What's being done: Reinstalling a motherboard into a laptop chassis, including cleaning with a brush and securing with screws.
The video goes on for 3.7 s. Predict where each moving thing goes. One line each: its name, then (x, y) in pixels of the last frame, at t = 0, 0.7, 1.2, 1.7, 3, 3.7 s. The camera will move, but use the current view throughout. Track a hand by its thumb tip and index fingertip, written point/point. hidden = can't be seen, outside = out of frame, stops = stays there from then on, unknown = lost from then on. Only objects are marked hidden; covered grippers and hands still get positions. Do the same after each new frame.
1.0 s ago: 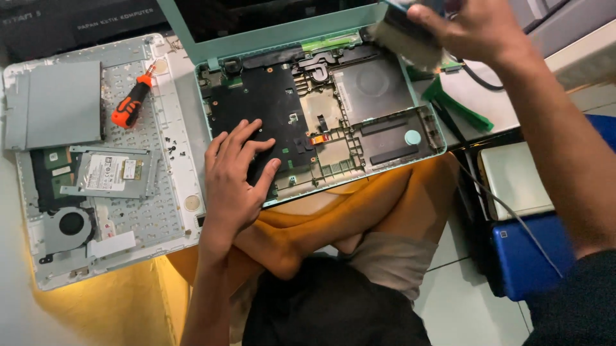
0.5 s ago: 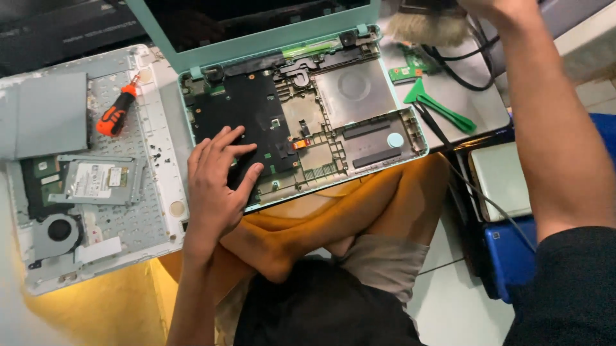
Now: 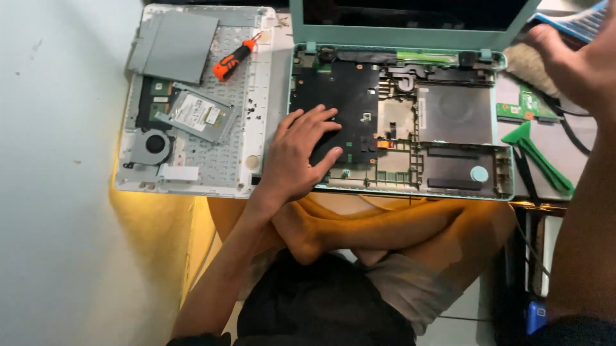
left hand: (339, 147)/(340, 129) (337, 147)/(337, 128) (338, 147)/(339, 127) (339, 146)/(338, 127) (339, 146)/(338, 127) (313, 63)/(310, 56)
right hand: (511, 33)/(550, 4) (349, 56)/(332, 41) (324, 61)/(324, 56) (321, 55)/(329, 57) (324, 61)/(328, 60) (327, 63)/(334, 58)

